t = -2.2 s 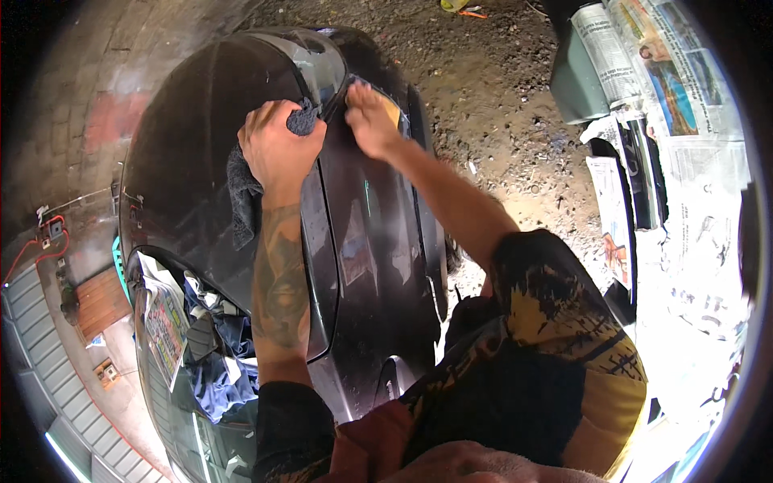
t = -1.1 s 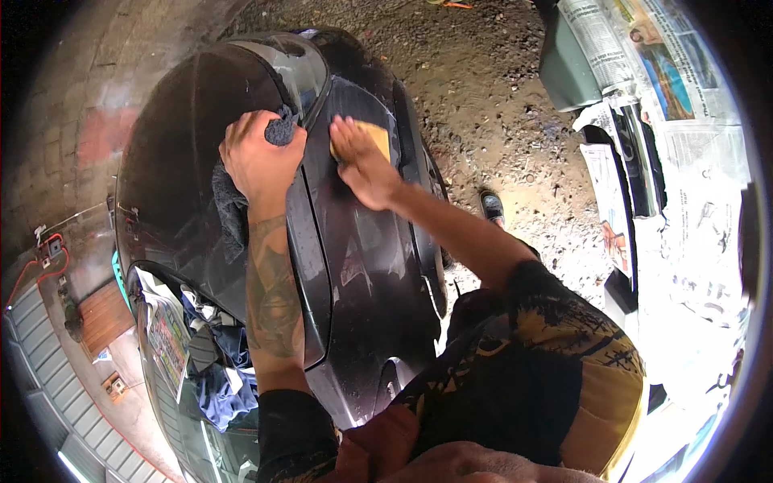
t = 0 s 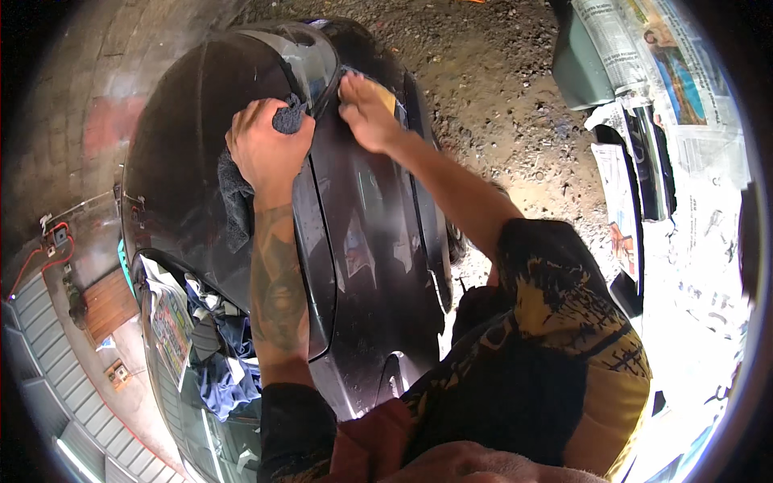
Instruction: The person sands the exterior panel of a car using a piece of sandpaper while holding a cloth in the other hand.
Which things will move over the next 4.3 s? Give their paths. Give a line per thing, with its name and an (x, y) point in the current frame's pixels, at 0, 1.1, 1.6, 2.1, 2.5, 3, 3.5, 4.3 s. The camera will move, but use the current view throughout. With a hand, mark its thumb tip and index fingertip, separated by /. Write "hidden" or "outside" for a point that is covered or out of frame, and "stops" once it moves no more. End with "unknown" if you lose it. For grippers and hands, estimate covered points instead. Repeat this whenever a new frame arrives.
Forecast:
yellow and grey sandpaper sheet: (382, 98) (362, 123) (402, 78) (363, 113) (393, 81) (378, 142) (397, 96) (371, 154)
dark grey cloth: (287, 118) (263, 140) (304, 107) (265, 135) (293, 111) (261, 136) (292, 113) (258, 135)
left hand: (297, 119)/(280, 111) (287, 129)/(272, 124) (303, 115)/(288, 110) (291, 124)/(275, 120) (300, 115)/(284, 109) (279, 127)/(264, 123) (295, 117)/(280, 112) (278, 126)/(263, 123)
right hand: (340, 120)/(342, 86) (336, 133)/(332, 103) (350, 102)/(347, 74) (344, 125)/(340, 90) (347, 106)/(345, 74) (347, 153)/(346, 115) (345, 123)/(349, 87) (335, 168)/(334, 128)

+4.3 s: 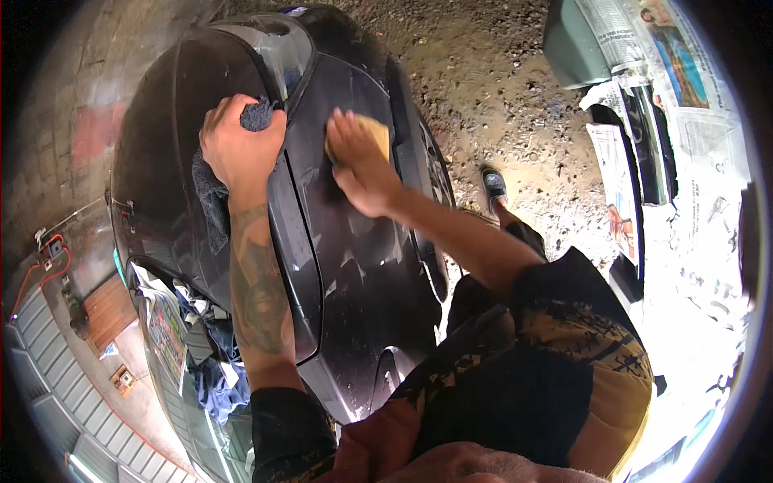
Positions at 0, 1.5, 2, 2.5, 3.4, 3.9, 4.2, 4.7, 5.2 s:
yellow and grey sandpaper sheet: (374, 134) (378, 143) (408, 70) (362, 82) (369, 120) (380, 98) (376, 118) (372, 183) (369, 161)
dark grey cloth: (255, 116) (261, 115) (288, 90) (258, 109) (258, 106) (261, 94) (258, 91) (250, 121) (262, 287)
left hand: (276, 106)/(259, 103) (277, 108)/(260, 102) (292, 92)/(275, 87) (277, 103)/(260, 97) (273, 101)/(258, 94) (284, 86)/(265, 78) (274, 88)/(252, 78) (273, 121)/(254, 110) (276, 265)/(265, 276)
right hand: (336, 149)/(336, 107) (340, 157)/(336, 113) (358, 93)/(357, 62) (349, 107)/(369, 79) (372, 134)/(371, 107) (379, 131)/(372, 113) (370, 162)/(366, 126) (379, 211)/(369, 172) (369, 207)/(364, 163)

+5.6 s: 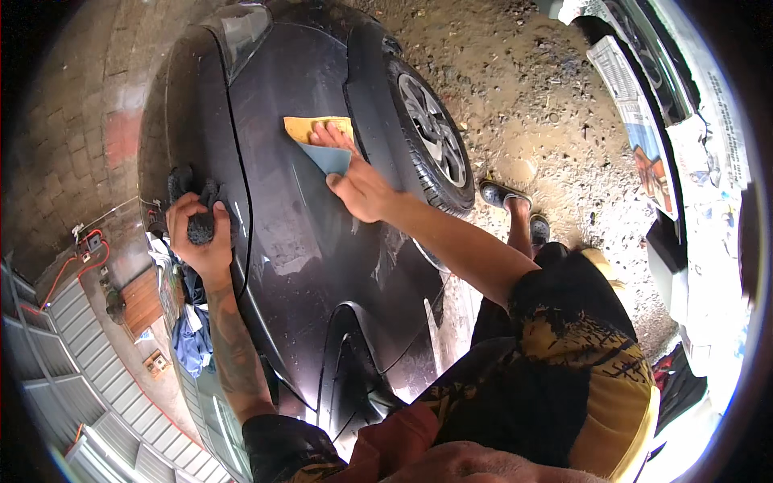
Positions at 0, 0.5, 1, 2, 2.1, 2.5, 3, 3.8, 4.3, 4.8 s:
yellow and grey sandpaper sheet: (319, 141) (327, 75) (324, 94) (326, 75) (312, 116) (315, 113) (319, 130) (297, 145) (285, 118) (293, 82)
dark grey cloth: (201, 226) (208, 210) (205, 195) (202, 193) (196, 208) (196, 205) (195, 202) (192, 202) (197, 199) (203, 183)
left hand: (216, 200)/(204, 207) (222, 191)/(211, 196) (218, 178)/(206, 183) (217, 175)/(205, 181) (212, 183)/(199, 187) (215, 181)/(203, 185) (216, 174)/(203, 179) (210, 178)/(198, 183) (214, 177)/(201, 182) (220, 167)/(206, 172)
right hand: (326, 158)/(313, 119) (332, 117)/(328, 117) (327, 122)/(316, 109) (327, 125)/(317, 94) (323, 136)/(313, 107) (326, 133)/(314, 106) (342, 167)/(334, 122) (310, 173)/(311, 125) (297, 154)/(299, 110) (301, 120)/(300, 82)

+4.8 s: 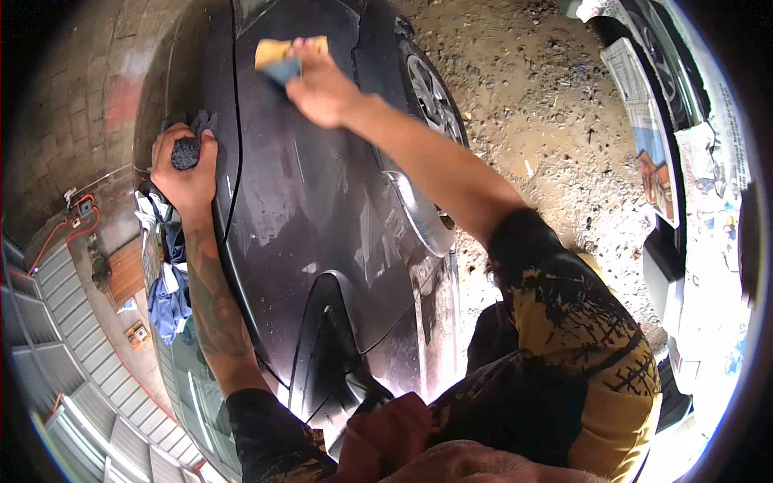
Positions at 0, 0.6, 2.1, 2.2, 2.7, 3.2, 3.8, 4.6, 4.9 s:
yellow and grey sandpaper sheet: (283, 59) (311, 48) (368, 233) (360, 211) (362, 228) (341, 209) (357, 224) (395, 270) (401, 271)
dark grey cloth: (185, 152) (187, 144) (264, 241) (268, 235) (260, 246) (269, 237) (263, 229) (249, 233) (248, 224)
left hand: (203, 138)/(189, 141) (204, 134)/(191, 137) (267, 236)/(264, 219) (269, 230)/(268, 215) (262, 229)/(264, 222) (269, 227)/(271, 218) (267, 221)/(270, 213) (254, 218)/(260, 208) (247, 217)/(251, 207)
right hand: (287, 95)/(289, 60) (311, 101)/(313, 64) (386, 253)/(371, 213) (386, 243)/(370, 200) (387, 242)/(362, 213) (383, 245)/(350, 207) (393, 266)/(367, 229) (412, 297)/(393, 258) (415, 302)/(397, 264)

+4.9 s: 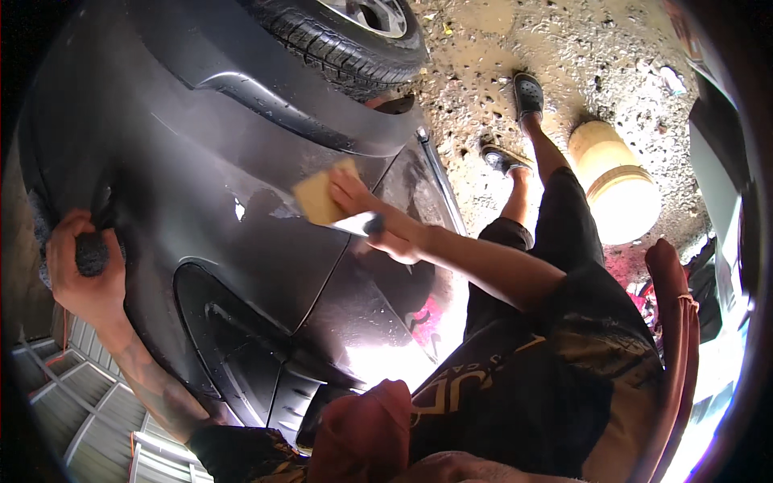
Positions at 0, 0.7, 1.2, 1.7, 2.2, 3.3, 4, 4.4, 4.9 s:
yellow and grey sandpaper sheet: (326, 197) (351, 205) (367, 176) (375, 167) (354, 173) (318, 151) (358, 188) stops
dark grey cloth: (92, 252) (83, 258) (94, 238) (91, 243) (95, 234) (109, 226) (103, 212) (86, 229) (87, 204)
left hand: (91, 242)/(81, 236) (86, 236)/(76, 228) (94, 216)/(83, 212) (100, 212)/(87, 207) (99, 215)/(85, 211) (107, 215)/(91, 210) (99, 216)/(83, 204) (88, 211)/(76, 197) (87, 195)/(72, 181)
right hand: (356, 240)/(322, 188) (373, 246)/(359, 194) (351, 200)/(352, 167) (373, 162)/(382, 152) (348, 192)/(348, 170) (322, 205)/(305, 170) (337, 230)/(322, 210) (355, 228)/(349, 180) (354, 199)/(352, 192)

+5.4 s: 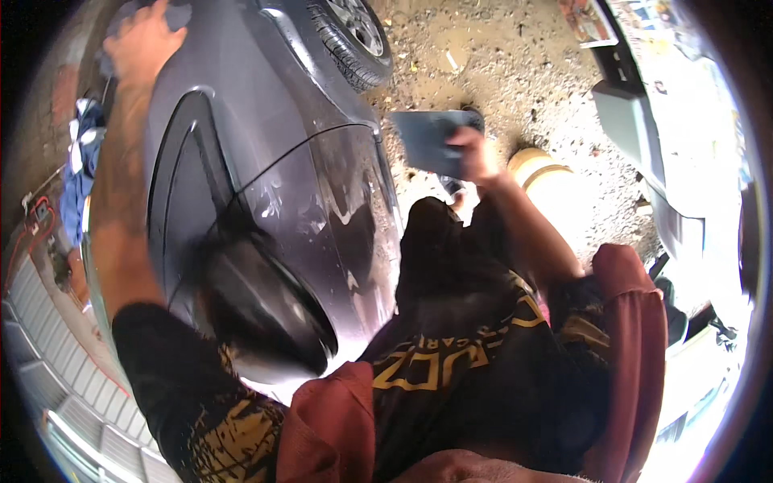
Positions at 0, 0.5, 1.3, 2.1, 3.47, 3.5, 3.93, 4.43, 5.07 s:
yellow and grey sandpaper sheet: (430, 140) (584, 279) (592, 320) (571, 321) (339, 219) (336, 197) (315, 130) (327, 196) (570, 286)
dark grey cloth: (169, 17) (277, 54) (493, 261) (518, 180) hidden hidden hidden hidden hidden
left hand: (169, 32)/(161, 3) (307, 112)/(314, 73) (491, 271)/(490, 253) (530, 201)/(526, 194) (283, 338)/(273, 334) (283, 337)/(273, 333) (278, 343)/(268, 338) (269, 323)/(260, 320) (281, 288)/(270, 288)
right hand: (450, 153)/(439, 137) (601, 294)/(599, 274) (605, 326)/(599, 315) (590, 323)/(584, 315) (312, 223)/(312, 186) (313, 217)/(315, 178) (303, 185)/(299, 162) (317, 230)/(318, 229) (576, 274)/(569, 265)

